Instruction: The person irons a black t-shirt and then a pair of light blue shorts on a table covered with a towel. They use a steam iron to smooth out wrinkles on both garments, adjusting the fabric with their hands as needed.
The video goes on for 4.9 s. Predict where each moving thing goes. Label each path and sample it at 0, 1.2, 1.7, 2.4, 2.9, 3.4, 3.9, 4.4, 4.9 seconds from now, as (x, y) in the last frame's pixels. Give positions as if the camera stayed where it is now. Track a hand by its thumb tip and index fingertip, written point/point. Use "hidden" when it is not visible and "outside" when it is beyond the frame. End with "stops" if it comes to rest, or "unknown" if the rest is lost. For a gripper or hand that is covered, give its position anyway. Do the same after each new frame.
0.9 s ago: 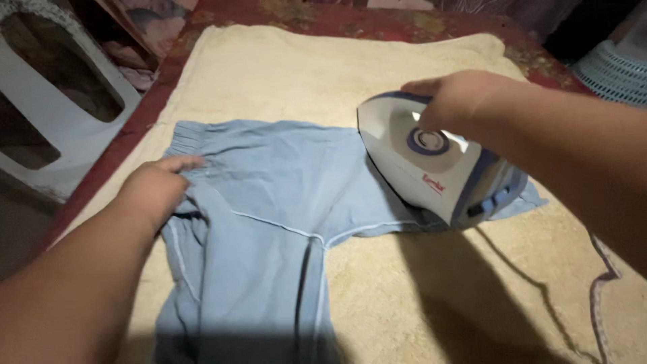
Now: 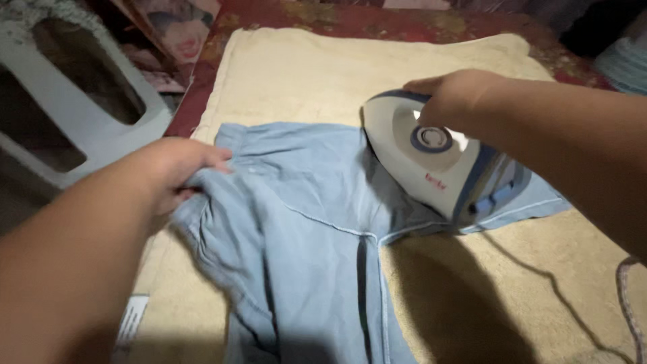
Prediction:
white and blue steam iron: (441, 162) (378, 176) (368, 196) (341, 200) (302, 173) (298, 180) (359, 190) (301, 173) (337, 179)
light blue shorts: (334, 217) (314, 236) (312, 241) (298, 245) (301, 244) (299, 254) (303, 244) stops
left hand: (221, 175)/(229, 165) (253, 178)/(223, 146) (250, 180)/(226, 149) (224, 180)/(215, 150) (206, 174)/(206, 161) (199, 175)/(199, 171) (205, 173)/(189, 173) (186, 169)/(182, 178) (189, 173)/(186, 182)
right hand: (427, 127)/(407, 88) (368, 139)/(342, 98) (359, 164)/(338, 116) (335, 167)/(310, 118) (291, 139)/(263, 98) (281, 148)/(253, 108) (343, 146)/(322, 104) (277, 141)/(251, 99) (321, 135)/(309, 95)

